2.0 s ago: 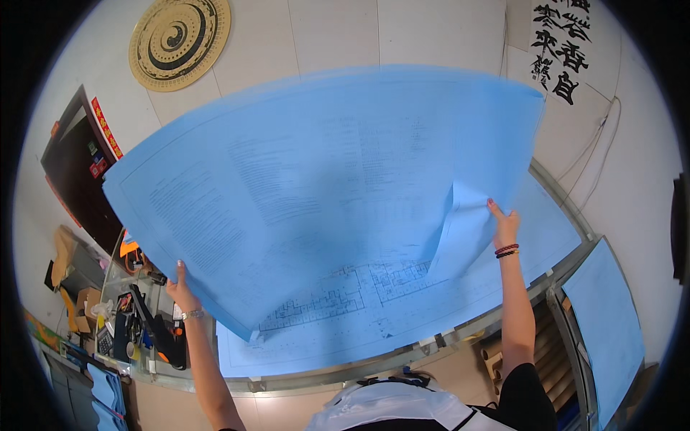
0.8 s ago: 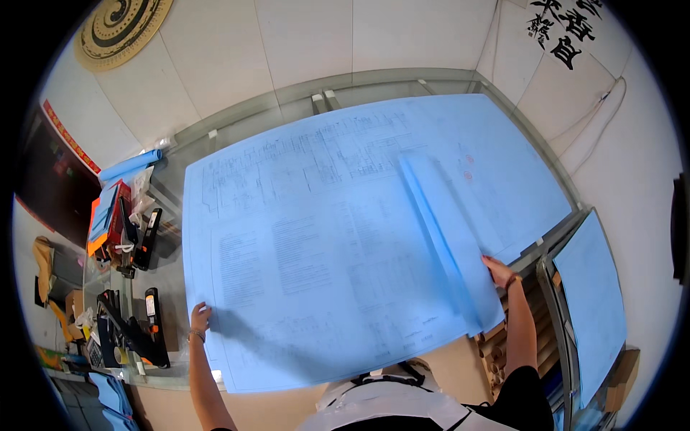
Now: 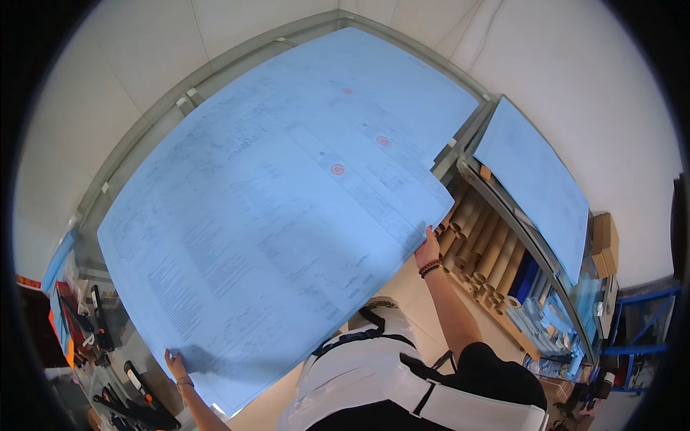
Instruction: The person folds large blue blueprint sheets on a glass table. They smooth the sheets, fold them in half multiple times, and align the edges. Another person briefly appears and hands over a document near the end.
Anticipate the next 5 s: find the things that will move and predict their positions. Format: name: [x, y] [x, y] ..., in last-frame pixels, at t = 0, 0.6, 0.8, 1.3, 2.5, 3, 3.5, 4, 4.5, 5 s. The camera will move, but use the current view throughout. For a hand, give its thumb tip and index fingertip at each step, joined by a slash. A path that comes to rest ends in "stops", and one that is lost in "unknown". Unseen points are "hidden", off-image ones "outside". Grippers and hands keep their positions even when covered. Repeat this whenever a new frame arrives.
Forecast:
set of large blue blueprint sheets: [282, 242] [282, 242] [282, 241] [284, 244] [257, 257] [257, 249] [246, 262] [257, 245] [259, 249] [273, 236]
left hand: [177, 353]/[167, 346] [176, 350]/[165, 343] [175, 350]/[164, 344] [180, 352]/[175, 348] [203, 312]/[200, 306] [206, 309]/[201, 302] [186, 332]/[182, 326] [175, 368]/[168, 360] [176, 363]/[165, 359] [185, 333]/[166, 329]
right hand: [429, 225]/[424, 221] [421, 234]/[426, 225] [419, 235]/[425, 227] [404, 232]/[404, 229] [320, 320]/[303, 303] [361, 291]/[337, 285] [356, 264]/[352, 259] [362, 258]/[361, 256] [386, 245]/[402, 233] [431, 184]/[442, 176]

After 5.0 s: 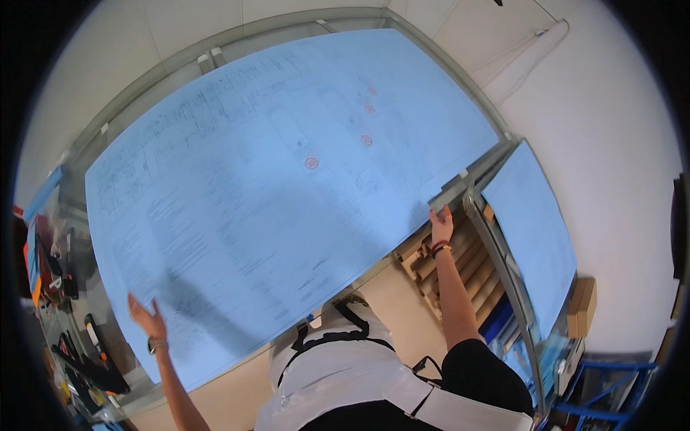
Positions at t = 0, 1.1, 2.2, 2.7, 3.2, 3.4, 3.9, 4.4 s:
set of large blue blueprint sheets: [259, 221] [282, 204] [250, 228] [250, 230] [245, 223] [246, 224] [247, 222] [258, 218]
left hand: [149, 301]/[131, 293] [349, 226]/[345, 185] [326, 258]/[327, 269] [344, 278]/[336, 282] [347, 281]/[339, 284] [348, 281]/[340, 285] [346, 280]/[337, 284] [375, 260]/[363, 243]
right hand: [432, 210]/[444, 205] [418, 173]/[401, 173] [345, 220]/[344, 193] [346, 222]/[344, 193] [294, 134]/[293, 115] [280, 114]/[283, 97] [368, 262]/[353, 233] [371, 245]/[372, 239]

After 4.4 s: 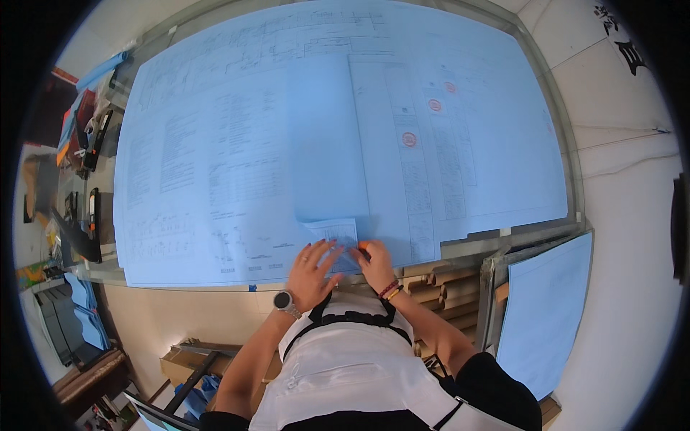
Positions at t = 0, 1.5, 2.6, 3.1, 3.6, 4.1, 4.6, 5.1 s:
set of large blue blueprint sheets: [246, 172] [258, 173] [252, 180] [258, 168] [303, 177] [287, 182] stops
left hand: [340, 272]/[337, 249] [365, 249]/[340, 221] [321, 261]/[329, 237] [332, 257]/[335, 234] [199, 277]/[206, 267] [296, 230]/[297, 215] [345, 210]/[346, 219] [331, 214]/[327, 222]
right hand: [352, 252]/[359, 246] [379, 241]/[375, 239] [356, 251]/[363, 225] [374, 244]/[384, 222] [410, 256]/[445, 236] [367, 271]/[358, 246] [352, 280]/[361, 249] [394, 273]/[413, 246]

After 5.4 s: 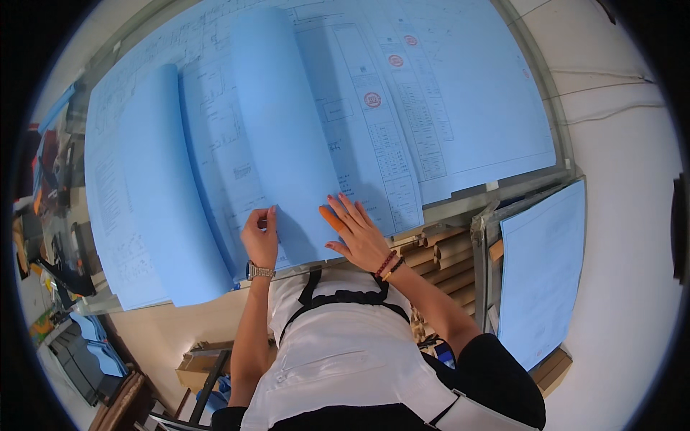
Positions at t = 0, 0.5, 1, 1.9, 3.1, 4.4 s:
set of large blue blueprint sheets: [243, 170] [236, 171] [237, 174] [226, 171] stops
left hand: [273, 208]/[270, 214] [270, 220]/[264, 226] [282, 246]/[272, 251] [282, 252]/[267, 251] [285, 252]/[270, 251] [281, 228]/[259, 193]
right hand: [328, 244]/[326, 209] [319, 241]/[315, 208] [323, 242]/[317, 208] [323, 217]/[317, 185] [316, 230]/[304, 199] [328, 219]/[333, 197]

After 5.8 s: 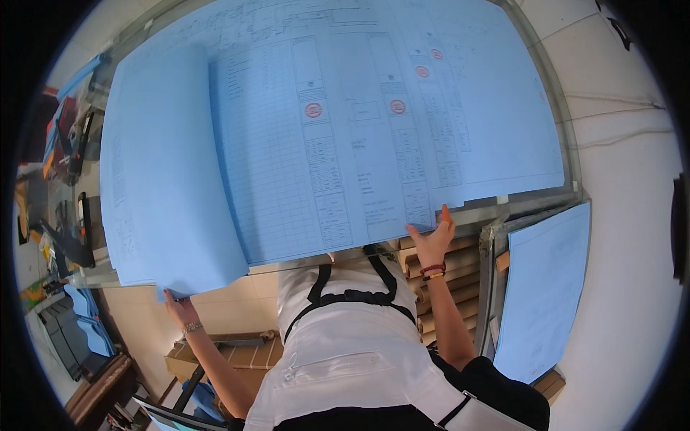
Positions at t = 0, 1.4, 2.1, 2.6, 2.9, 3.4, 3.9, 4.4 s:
set of large blue blueprint sheets: [270, 162] [253, 158] [247, 153] [246, 155] [248, 154] [256, 151] [254, 156] [253, 159]
left hand: [161, 287]/[162, 282] [306, 236]/[294, 246] [308, 241]/[293, 247] [310, 244]/[295, 249] [308, 241]/[295, 247] [339, 246]/[336, 213] [319, 233]/[312, 198] [355, 251]/[354, 242]
right hand: [414, 226]/[447, 207] [328, 214]/[345, 177] [322, 88]/[328, 64] [321, 69]/[331, 44] [341, 235]/[334, 199] [348, 216]/[355, 194] [350, 210]/[352, 195] [349, 217]/[357, 201]

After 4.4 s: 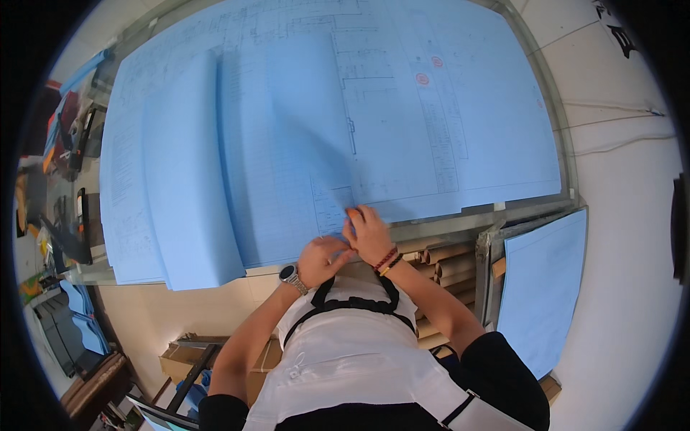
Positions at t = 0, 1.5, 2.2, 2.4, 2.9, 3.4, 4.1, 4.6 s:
set of large blue blueprint sheets: [250, 164] [252, 161] [240, 161] [224, 155] [217, 162] [232, 184] [229, 183] [252, 175]
left hand: [352, 257]/[350, 248] [195, 287]/[202, 284] [248, 272]/[245, 267] [289, 267]/[300, 249] [281, 280]/[287, 284] [177, 295]/[185, 284] [148, 290]/[145, 286] [136, 233]/[134, 225]
right hand: [346, 223]/[353, 207] [372, 237]/[379, 223] [360, 229]/[366, 222] [376, 215]/[366, 220] [353, 226]/[362, 211] [406, 238]/[400, 217] [424, 206]/[433, 185] [409, 193]/[416, 189]

